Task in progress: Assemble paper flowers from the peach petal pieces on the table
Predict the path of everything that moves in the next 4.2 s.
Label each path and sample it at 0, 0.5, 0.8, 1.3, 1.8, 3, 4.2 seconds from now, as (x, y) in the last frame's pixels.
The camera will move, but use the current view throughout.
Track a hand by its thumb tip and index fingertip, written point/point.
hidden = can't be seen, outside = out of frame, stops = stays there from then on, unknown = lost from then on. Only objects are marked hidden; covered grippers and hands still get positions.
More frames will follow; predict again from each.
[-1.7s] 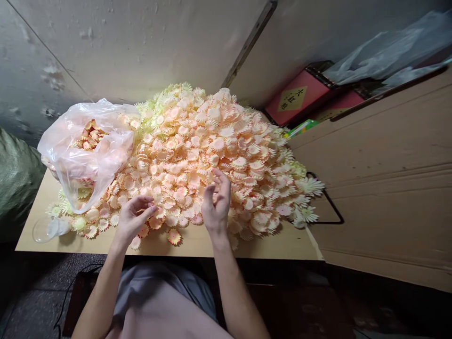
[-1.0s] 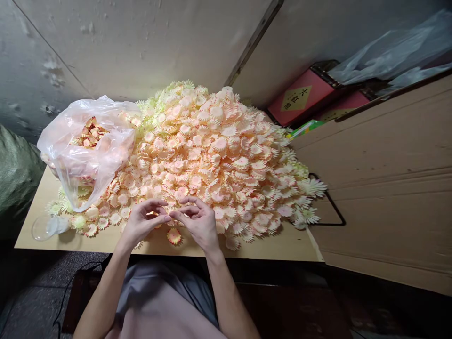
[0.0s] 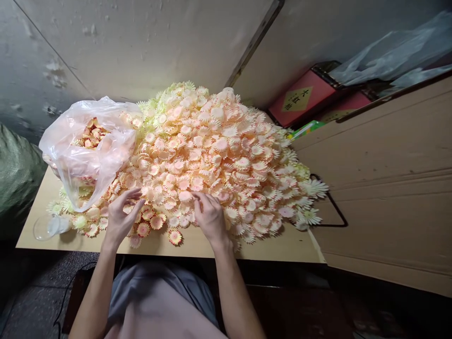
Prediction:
red-edged peach petal stack: (175, 236) (175, 236) (174, 235) (177, 234) (174, 222) (175, 210) (176, 226)
left hand: (144, 201)/(141, 191) (146, 215)/(149, 209) (143, 213)/(144, 206) (154, 222)/(153, 218) (170, 227)/(169, 224) (163, 223)/(177, 221) (174, 221)/(164, 221)
right hand: (197, 199)/(189, 193) (188, 204)/(184, 195) (168, 231)/(161, 225) (177, 238)/(172, 233) (179, 229)/(179, 216) (177, 215)/(183, 200) (183, 233)/(180, 213)

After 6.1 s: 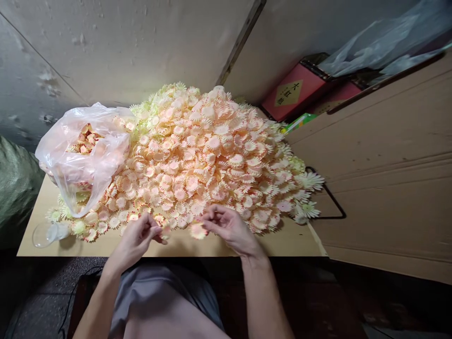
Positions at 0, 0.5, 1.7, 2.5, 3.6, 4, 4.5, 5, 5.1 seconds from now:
red-edged peach petal stack: (198, 230) (197, 219) (194, 228) (173, 220) (153, 207) (165, 208) stops
small peach petal stack: (164, 234) (171, 252) hidden hidden (169, 230) stops
left hand: (159, 226)/(152, 234) (174, 242)/(173, 242) (167, 276)/(173, 274) (172, 227)/(172, 221) (156, 207)/(155, 202) (157, 210)/(161, 202) (160, 211)/(164, 209) (164, 211)/(163, 208) (164, 209)/(164, 206)
right hand: (204, 223)/(215, 220) (196, 214)/(203, 214) (194, 226)/(194, 217) (177, 210)/(179, 204) (197, 182)/(200, 173) (161, 210)/(165, 203) (171, 211)/(169, 201) (175, 204)/(172, 202) (178, 200)/(177, 198)

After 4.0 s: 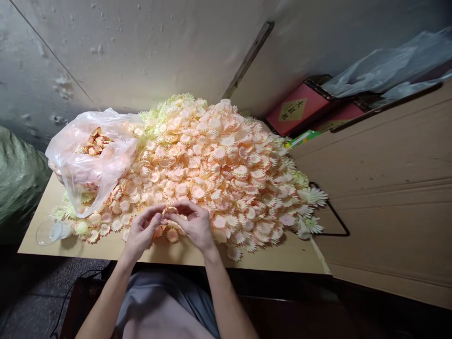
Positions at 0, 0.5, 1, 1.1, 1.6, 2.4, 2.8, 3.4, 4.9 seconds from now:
red-edged peach petal stack: (169, 213) (169, 216) (169, 214) (166, 214) (152, 216) (170, 216) (173, 214) (162, 218) (167, 216)
left hand: (161, 215)/(165, 207) (165, 215)/(168, 214) (168, 216)/(167, 213) (169, 214)/(168, 211) (157, 213)/(156, 211) (167, 217)/(168, 214) (174, 217)/(171, 215) (159, 215)/(158, 213) (165, 219)/(165, 216)
right hand: (165, 215)/(169, 208) (175, 216)/(174, 206) (179, 210)/(176, 207) (183, 206)/(182, 204) (230, 193)/(224, 186) (175, 215)/(171, 213) (182, 210)/(174, 206) (171, 208)/(174, 193) (168, 220)/(168, 216)

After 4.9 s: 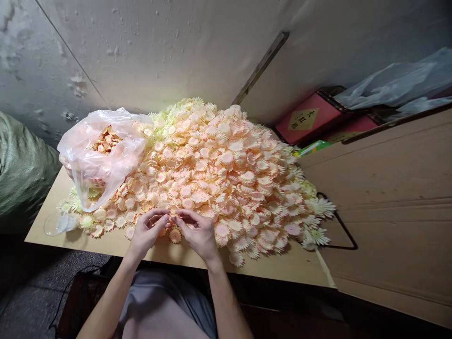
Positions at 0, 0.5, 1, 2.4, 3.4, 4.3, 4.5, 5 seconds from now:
red-edged peach petal stack: (173, 215) (172, 219) (161, 213) (167, 221) (171, 213) (171, 221) (160, 221) (164, 214)
left hand: (171, 218)/(170, 215) (172, 219)/(170, 216) (161, 215)/(159, 210) (169, 218)/(164, 218) (171, 216)/(169, 213) (175, 224)/(169, 222) (164, 221)/(159, 220) (160, 212)/(161, 210)
right hand: (174, 219)/(173, 216) (184, 210)/(180, 207) (197, 190)/(193, 178) (214, 192)/(206, 186) (174, 210)/(169, 206) (217, 200)/(209, 200) (218, 186)/(210, 177) (170, 214)/(169, 210)

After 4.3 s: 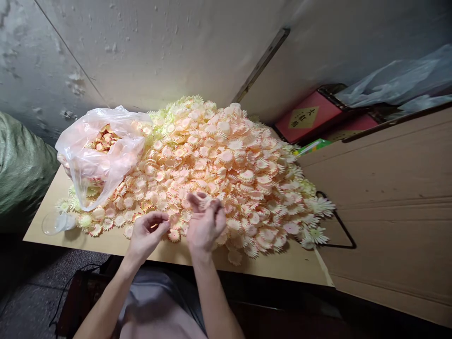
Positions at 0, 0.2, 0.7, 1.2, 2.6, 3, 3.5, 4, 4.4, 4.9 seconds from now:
red-edged peach petal stack: (169, 220) (158, 220) (162, 213) (169, 211) (160, 216) (164, 210) (168, 209) (171, 211) stops
left hand: (173, 223)/(168, 221) (162, 220)/(158, 219) (158, 211)/(160, 209) (169, 213)/(166, 212) (162, 216)/(160, 214) (165, 211)/(164, 207) (168, 213)/(166, 208) (171, 214)/(170, 209) (172, 214)/(171, 213) (172, 214)/(171, 216)
right hand: (215, 199)/(208, 199) (216, 185)/(209, 175) (169, 213)/(168, 209) (173, 211)/(169, 206) (223, 191)/(218, 190) (175, 206)/(173, 197) (171, 212)/(171, 207) (174, 212)/(174, 207) (175, 213)/(173, 212) (182, 206)/(181, 208)

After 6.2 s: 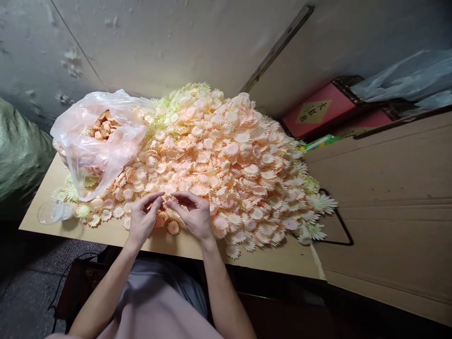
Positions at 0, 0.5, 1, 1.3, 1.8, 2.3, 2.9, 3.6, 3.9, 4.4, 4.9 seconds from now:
red-edged peach petal stack: (167, 200) (171, 201) (171, 201) (170, 202) (172, 204) (162, 205) (171, 200) (173, 204) (174, 205) stops
left hand: (163, 198)/(165, 194) (170, 203)/(169, 200) (171, 204)/(167, 199) (171, 207)/(167, 201) (178, 210)/(173, 205) (166, 209)/(161, 205) (172, 207)/(168, 202) (171, 205)/(170, 202) (172, 206)/(173, 205) (170, 207)/(167, 206) (170, 206)/(169, 206)
right hand: (167, 202)/(169, 195) (175, 200)/(174, 194) (176, 202)/(172, 199) (174, 204)/(169, 203) (188, 197)/(187, 198) (214, 181)/(208, 174) (173, 203)/(171, 196) (176, 204)/(175, 199) (178, 203)/(175, 196) (171, 210)/(172, 204) (176, 208)/(173, 213)

